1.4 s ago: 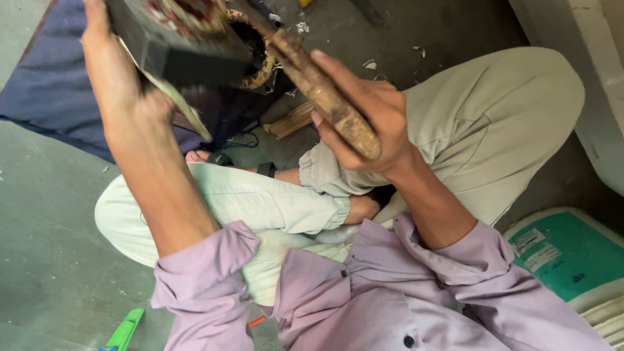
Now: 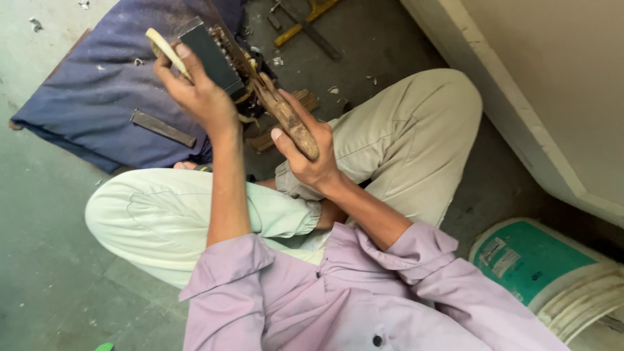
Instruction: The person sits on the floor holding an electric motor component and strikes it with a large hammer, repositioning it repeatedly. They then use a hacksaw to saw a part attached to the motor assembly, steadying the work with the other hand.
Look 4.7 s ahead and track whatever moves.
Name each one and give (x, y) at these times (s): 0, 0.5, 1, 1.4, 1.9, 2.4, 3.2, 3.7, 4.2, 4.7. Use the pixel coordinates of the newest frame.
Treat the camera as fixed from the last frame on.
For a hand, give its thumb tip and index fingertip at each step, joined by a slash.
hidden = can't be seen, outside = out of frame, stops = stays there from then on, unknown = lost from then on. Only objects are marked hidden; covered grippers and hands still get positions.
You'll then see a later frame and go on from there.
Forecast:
black motor stator with copper windings: (212, 60) (213, 59) (222, 55) (222, 53) (216, 54) (213, 53) (228, 63) (217, 49) (211, 52) hidden
hacksaw with wooden handle: (255, 80) (258, 89) (264, 90) (250, 78) (405, 161) (242, 64) (309, 131) (373, 192) (240, 68) (319, 169)
left hand: (181, 52)/(177, 46) (171, 47)/(178, 44) (182, 35)/(187, 45) (184, 34)/(184, 46) (172, 27)/(166, 36) (175, 40)/(176, 46) (194, 48)/(175, 44) (172, 19)/(153, 27) (176, 45)/(174, 47) unknown
right hand: (275, 134)/(281, 91) (289, 152)/(291, 110) (301, 155)/(302, 111) (288, 132)/(285, 95) (409, 236)/(407, 197) (267, 112)/(262, 69) (237, 49)/(255, 74) (410, 271)/(397, 229) (265, 111)/(260, 68) (347, 221)/(336, 188)

